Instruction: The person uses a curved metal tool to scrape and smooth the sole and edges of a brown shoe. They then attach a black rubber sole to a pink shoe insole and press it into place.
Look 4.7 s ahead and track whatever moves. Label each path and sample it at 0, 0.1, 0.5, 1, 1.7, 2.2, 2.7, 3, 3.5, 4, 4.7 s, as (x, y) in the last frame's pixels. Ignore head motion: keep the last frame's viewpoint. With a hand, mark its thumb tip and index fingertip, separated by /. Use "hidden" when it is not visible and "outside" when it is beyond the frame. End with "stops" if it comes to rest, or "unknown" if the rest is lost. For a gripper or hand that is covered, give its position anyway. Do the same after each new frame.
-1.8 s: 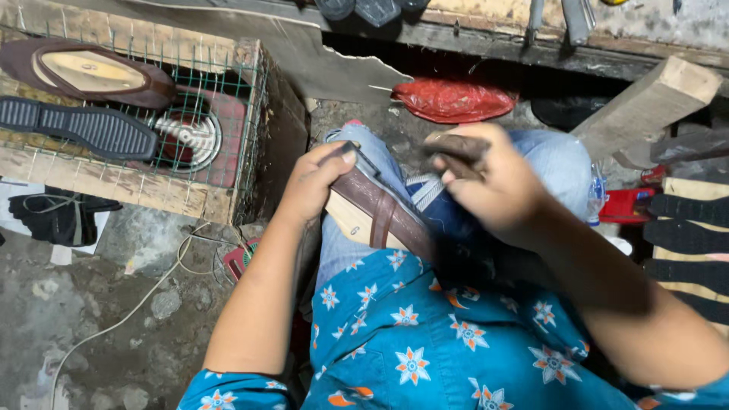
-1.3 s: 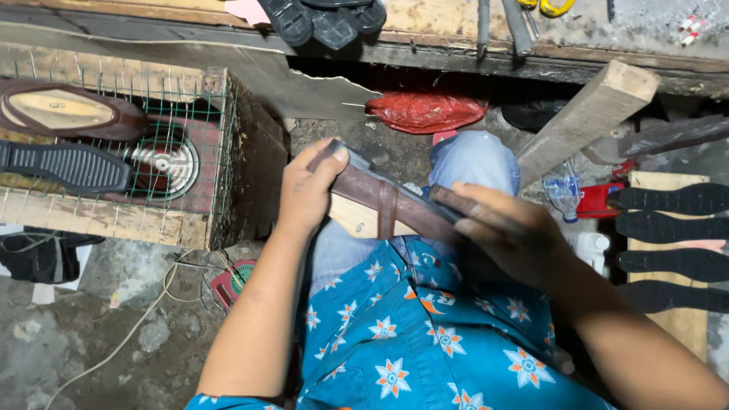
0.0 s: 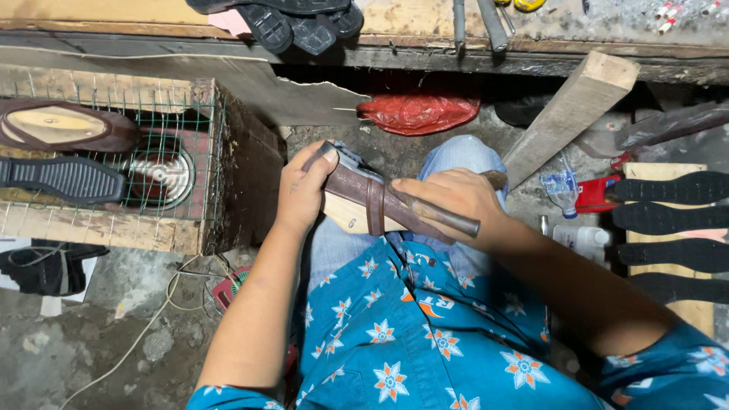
brown shoe with black sole on a last: (378, 203) (379, 203) (380, 203) (381, 204) (377, 199) (371, 195) (372, 195) (368, 196) (359, 196) (374, 199) (380, 206)
cobbler's hammer with curved metal head: (435, 213) (439, 216) (439, 205) (425, 197) (420, 200) (402, 186) (390, 177) (408, 190) (376, 164) (352, 106) (409, 169)
left hand: (332, 159)/(335, 147) (333, 158)/(335, 148) (336, 157)/(337, 146) (337, 158)/(338, 147) (323, 149)/(336, 149) (327, 147)/(337, 145) (325, 146)/(336, 143) (324, 150)/(333, 145) (314, 150)/(333, 154) (311, 158)/(327, 151) (343, 170)/(351, 150)
right hand: (422, 216)/(404, 188) (422, 217)/(403, 190) (417, 208)/(402, 183) (409, 202)/(391, 177) (400, 196)/(380, 171) (385, 189)/(368, 162) (373, 176)/(356, 151) (396, 191)/(375, 167) (361, 178)/(359, 124) (322, 128)/(320, 100) (380, 183)/(406, 115)

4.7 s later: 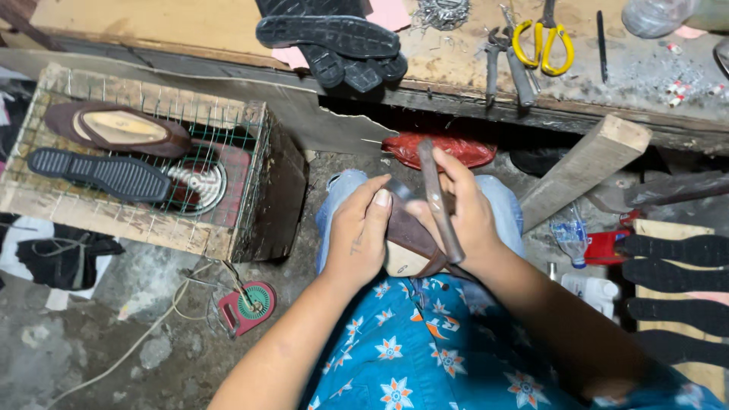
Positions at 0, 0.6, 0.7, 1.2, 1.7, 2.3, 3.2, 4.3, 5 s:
brown shoe with black sole on a last: (410, 233) (418, 245) (414, 244) (374, 221) (376, 212) (383, 237) (359, 207) (357, 207) (338, 195)
cobbler's hammer with curved metal head: (439, 203) (456, 224) (472, 220) (491, 267) (482, 255) (478, 266) (427, 199) (464, 215) (434, 225)
left hand: (381, 197)/(387, 181) (378, 201)/(383, 185) (373, 200)/(378, 185) (394, 238)/(374, 170) (396, 231)/(385, 161) (396, 251)/(410, 197) (393, 244)/(351, 163) (378, 222)/(384, 164) (318, 159)/(333, 133)
right hand: (410, 213)/(441, 155) (433, 240)/(449, 171) (446, 234)/(460, 176) (459, 273)/(460, 224) (437, 264)/(437, 210) (435, 262)/(422, 221) (393, 202)/(385, 166) (414, 235)/(426, 228) (389, 222)/(388, 209)

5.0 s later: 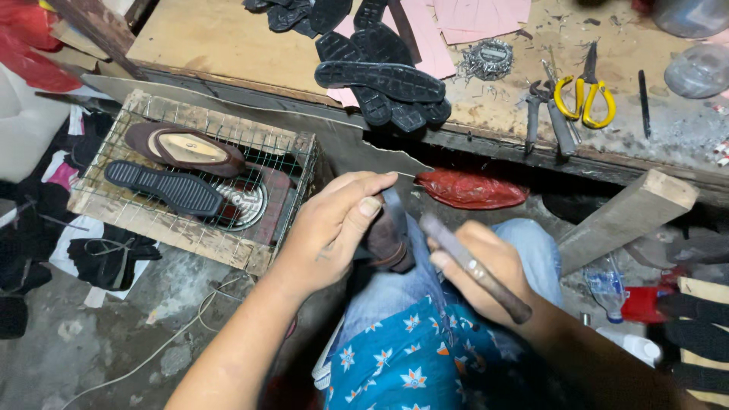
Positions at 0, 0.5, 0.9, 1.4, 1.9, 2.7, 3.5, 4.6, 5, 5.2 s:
brown shoe with black sole on a last: (390, 233) (403, 241) (386, 232) (403, 285) (394, 303) (364, 236) (373, 228) (381, 281) (387, 285) (389, 283)
cobbler's hammer with curved metal head: (475, 269) (443, 225) (445, 223) (500, 302) (491, 333) (455, 306) (439, 297) (462, 305) (452, 301) (439, 297)
left hand: (375, 200)/(389, 176) (388, 208)/(392, 187) (373, 198)/(372, 174) (426, 314)/(411, 246) (362, 294)/(350, 260) (362, 215)/(349, 212) (384, 219)/(359, 206) (372, 247)/(345, 227) (375, 222)/(358, 207) (378, 219)/(359, 205)
right hand: (430, 261)/(430, 248) (412, 218)/(415, 205) (408, 225)/(405, 202) (469, 315)/(481, 313) (454, 356)/(468, 342) (429, 313)/(425, 298) (413, 294)/(426, 285) (430, 309)/(439, 320) (421, 301)/(419, 292) (414, 297)/(417, 292)

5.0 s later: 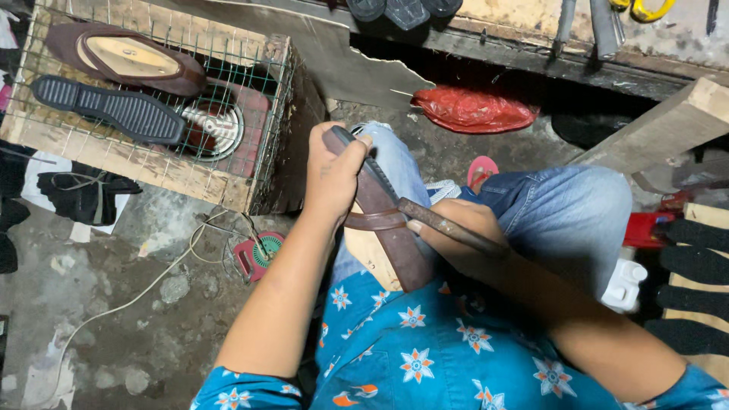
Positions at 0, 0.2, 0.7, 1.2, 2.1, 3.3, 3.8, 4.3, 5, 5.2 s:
brown shoe with black sole on a last: (379, 214) (382, 212) (387, 229) (399, 233) (429, 207) (431, 222) (434, 232) (436, 237) (433, 235) (431, 194)
cobbler's hammer with curved metal head: (451, 230) (436, 226) (450, 247) (467, 256) (509, 248) (518, 250) (532, 207) (505, 171) (491, 164) (560, 124)
left hand: (366, 142)/(346, 126) (369, 139)/(347, 123) (326, 130)/(360, 154) (358, 139)/(390, 167) (388, 173)/(413, 136) (397, 166)/(382, 152) (422, 171)/(400, 162) (423, 171)/(400, 163) (424, 174)/(394, 160) (386, 133)/(374, 131)
right hand: (416, 230)/(414, 220) (409, 226)/(412, 221) (422, 248)/(432, 244) (429, 246)/(441, 243) (448, 264)/(469, 212) (520, 273)/(519, 257) (495, 230)/(494, 223) (466, 203)/(477, 208) (463, 197)/(468, 191) (521, 162)/(513, 139)

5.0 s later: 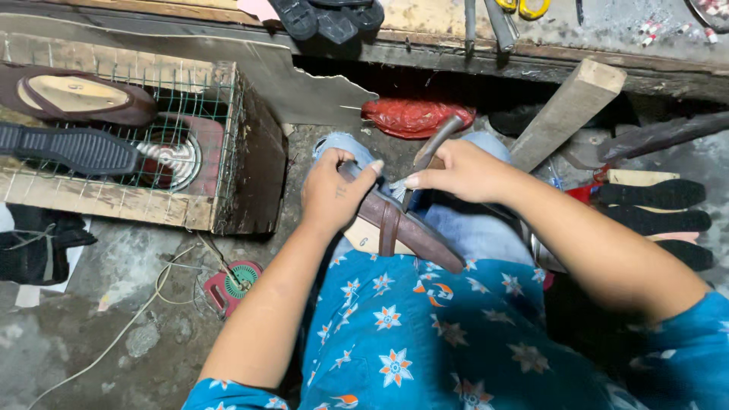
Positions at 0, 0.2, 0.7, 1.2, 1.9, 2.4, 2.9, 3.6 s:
brown shoe with black sole on a last: (393, 225) (385, 188) (393, 171) (390, 163) (399, 155) (407, 165) (395, 171) (389, 155)
cobbler's hammer with curved metal head: (431, 151) (478, 107) (496, 137) (510, 126) (493, 141) (491, 180) (453, 155) outside
left hand: (375, 170)/(347, 163) (335, 137)/(324, 139) (342, 134)/(335, 140) (338, 127)/(334, 130) (337, 131)/(330, 119) (354, 152)/(346, 140) (356, 157)/(348, 148) (333, 145)/(328, 137)
right hand: (411, 184)/(416, 180) (453, 143)/(443, 126) (499, 156)/(510, 127) (512, 165)/(517, 129) (496, 192)/(497, 141) (501, 200)/(507, 186) (449, 191)/(455, 171) (491, 36)/outside

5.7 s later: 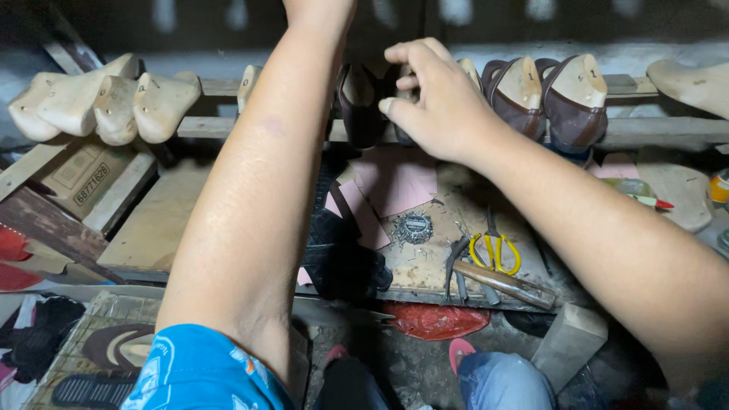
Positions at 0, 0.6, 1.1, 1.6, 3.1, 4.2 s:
brown shoe with pink insole on a last: (120, 346) (120, 346) (120, 346) (120, 346) (131, 352) outside
brown strap shoe on a wooden last: hidden hidden (220, 196) (316, 391) (260, 364) (119, 344)
right hand: (388, 108)/(392, 60) (402, 241)/(383, 201) (367, 295)/(356, 217) (380, 326)/(364, 291) (315, 372)/(305, 369) (163, 341)/(168, 346)

